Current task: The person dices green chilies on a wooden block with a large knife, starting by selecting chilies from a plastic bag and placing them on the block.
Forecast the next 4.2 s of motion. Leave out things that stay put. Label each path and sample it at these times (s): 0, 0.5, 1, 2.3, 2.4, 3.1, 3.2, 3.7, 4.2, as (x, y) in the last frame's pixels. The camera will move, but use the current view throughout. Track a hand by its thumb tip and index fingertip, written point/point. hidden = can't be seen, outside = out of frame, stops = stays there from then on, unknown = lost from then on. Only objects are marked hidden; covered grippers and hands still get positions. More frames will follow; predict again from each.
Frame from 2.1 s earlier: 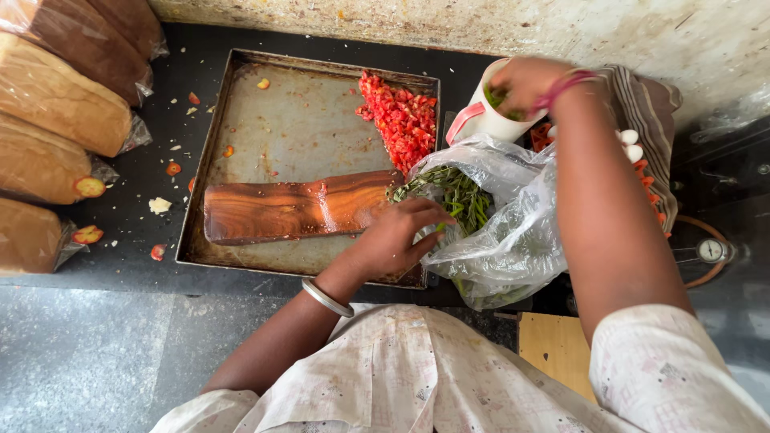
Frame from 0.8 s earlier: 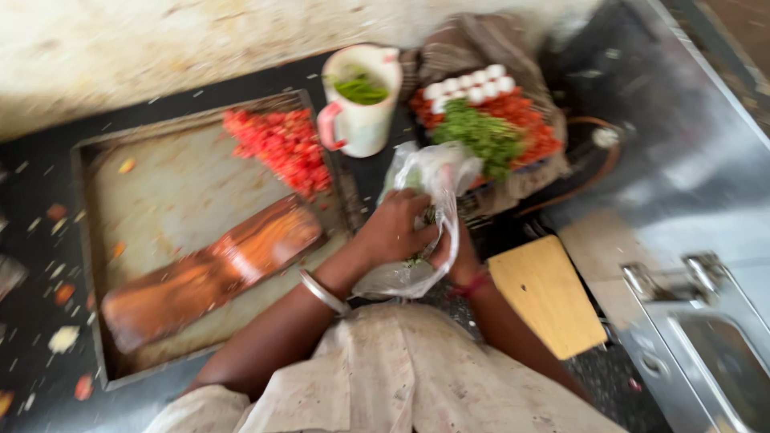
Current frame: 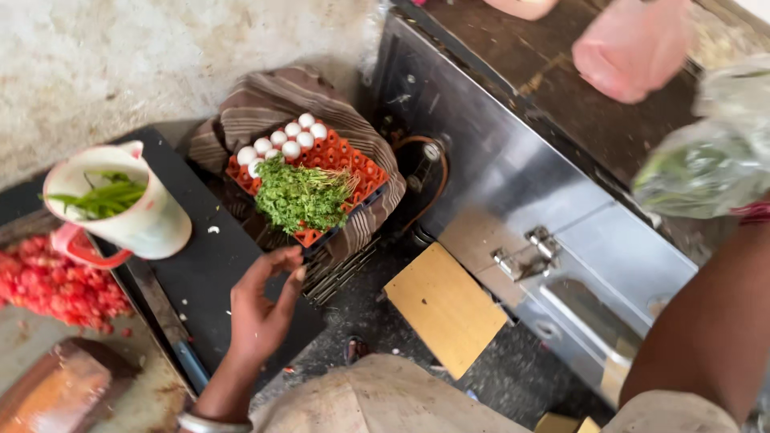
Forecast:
small bunch of green chilies: hidden hidden (148, 190) (124, 128) (126, 122) outside outside outside outside
left hand: (300, 272)/(295, 252) (288, 298)/(279, 279) (142, 407)/(125, 392) (95, 417)/(79, 402) (100, 414)/(85, 401) outside outside outside outside
right hand: (550, 226)/(579, 223) (359, 280)/(356, 265) (161, 201)/(143, 186) (115, 121)/(118, 112) (111, 113)/(112, 105) outside outside outside outside

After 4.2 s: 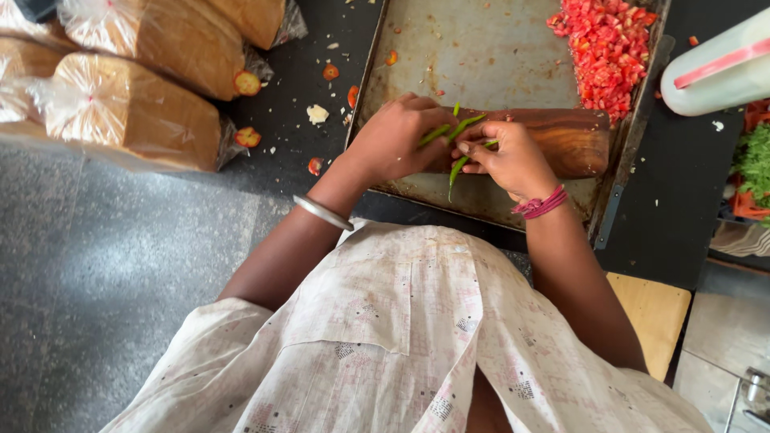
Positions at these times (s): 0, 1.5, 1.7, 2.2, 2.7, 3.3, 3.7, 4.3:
small bunch of green chilies: (454, 136) (437, 131) (433, 132) (430, 132) (434, 129) (435, 132) (436, 131) (448, 129)
left hand: (443, 142)/(450, 125) (412, 140)/(432, 130) (410, 140)/(436, 135) (408, 136)/(435, 125) (412, 138)/(428, 125) (413, 169)/(430, 141) (414, 164)/(429, 140) (444, 151)/(442, 132)
right hand: (462, 143)/(456, 142) (446, 155)/(443, 131) (440, 152)/(432, 137) (436, 157)/(432, 147) (430, 155)/(428, 147) (446, 157)/(444, 145) (440, 159)/(430, 152) (464, 154)/(470, 137)

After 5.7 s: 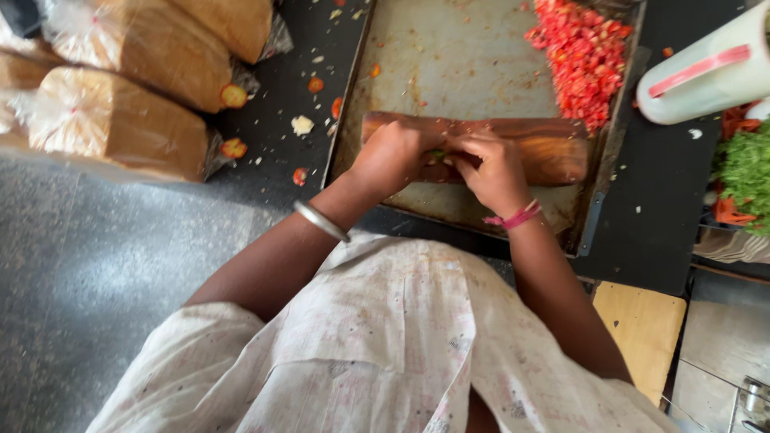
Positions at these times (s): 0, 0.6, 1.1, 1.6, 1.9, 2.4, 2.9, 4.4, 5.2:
large knife with blue handle: (610, 156) (610, 156) (624, 208) (630, 249) (646, 276) (441, 136) (464, 104) (426, 89) (419, 87)
left hand: (439, 166)/(438, 152) (432, 154)/(435, 154) (434, 151)/(434, 150) (426, 157)/(426, 158) (425, 156)/(422, 157) (418, 154)/(417, 154) (416, 152)/(425, 149) (424, 154)/(428, 146) (426, 150)/(428, 141)
right hand: (454, 158)/(451, 144) (586, 213)/(605, 191) (594, 240)/(604, 207) (599, 294)/(606, 308) (568, 308)/(564, 333) (465, 230)/(467, 237) (472, 198)/(487, 210) (448, 172)/(468, 180) (444, 173)/(465, 178)

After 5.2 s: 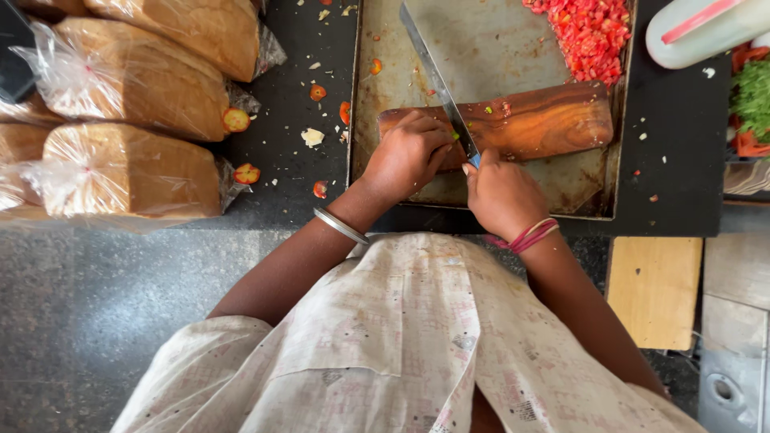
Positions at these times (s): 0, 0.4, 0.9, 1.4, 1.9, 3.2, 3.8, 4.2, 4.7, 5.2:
small bunch of green chilies: (452, 138) (452, 138) (453, 129) (449, 135) (444, 141) (430, 139) (435, 139) (435, 140) (440, 143) (448, 142)
large knife with blue handle: (439, 87) (442, 89) (456, 95) (438, 95) (435, 100) (443, 98) (454, 96) (444, 100) (446, 104) (449, 107)
left hand: (448, 148)/(449, 139) (447, 149)/(448, 139) (443, 149)/(445, 144) (443, 151)/(447, 139) (441, 152)/(438, 137) (424, 164)/(432, 131) (431, 156)/(431, 132) (435, 152)/(440, 135) (433, 154)/(441, 137) (436, 155)/(441, 141)
right hand: (469, 168)/(491, 170) (469, 168)/(488, 171) (478, 176)/(497, 180) (464, 182)/(484, 183) (465, 180)/(486, 183) (476, 173)/(496, 187) (480, 173)/(498, 187) (470, 180)/(491, 183) (472, 184)/(492, 189) (469, 191)/(491, 195)

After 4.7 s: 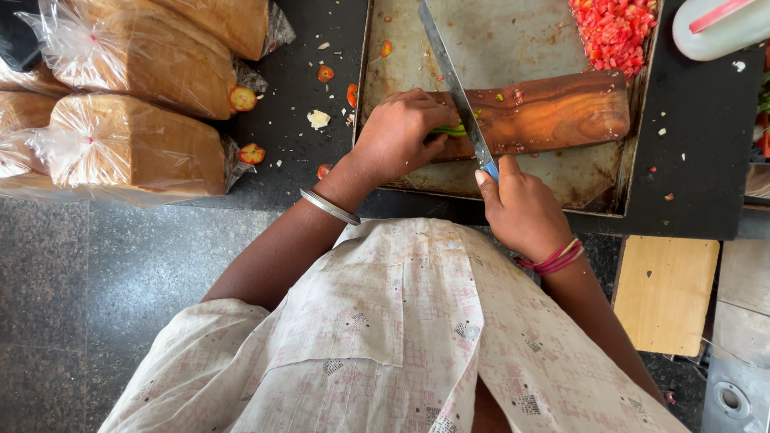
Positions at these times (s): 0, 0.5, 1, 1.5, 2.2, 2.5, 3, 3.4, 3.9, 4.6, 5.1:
large knife with blue handle: (457, 89) (460, 93) (462, 83) (457, 78) (448, 84) (437, 73) (434, 70) (449, 72) (451, 77) (433, 83) (437, 81)
left hand: (441, 141)/(451, 124) (445, 143)/(450, 128) (445, 145)/(452, 131) (446, 146)/(453, 133) (439, 142)/(450, 127) (436, 146)/(444, 136) (442, 145)/(446, 135) (448, 144)/(450, 132) (440, 150)/(438, 141) stops
right hand: (481, 174)/(501, 179) (477, 181)/(500, 186) (476, 164)/(497, 166) (472, 159)/(493, 164) (467, 171)/(491, 173) (463, 159)/(487, 163) (460, 166)/(482, 165) (466, 159)/(489, 166) (476, 164)/(498, 164) (460, 166)/(484, 165) (464, 164)/(489, 162)

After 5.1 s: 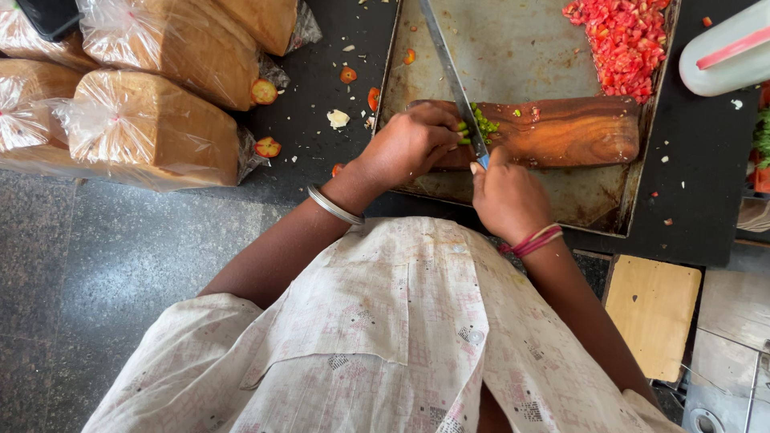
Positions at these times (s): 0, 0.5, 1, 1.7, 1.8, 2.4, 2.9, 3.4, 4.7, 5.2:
large knife with blue handle: (456, 84) (453, 89) (460, 90) (465, 91) (492, 89) (476, 91) (469, 99) (472, 95) (478, 96) (464, 99)
right hand: (475, 167)/(498, 167) (475, 172)/(496, 177) (476, 174)/(499, 172) (482, 173)/(504, 176) (491, 169)/(514, 170) (484, 169)/(505, 172) (477, 181)/(498, 181) (480, 172)/(499, 179) (483, 170)/(502, 175) (471, 176)/(493, 178)

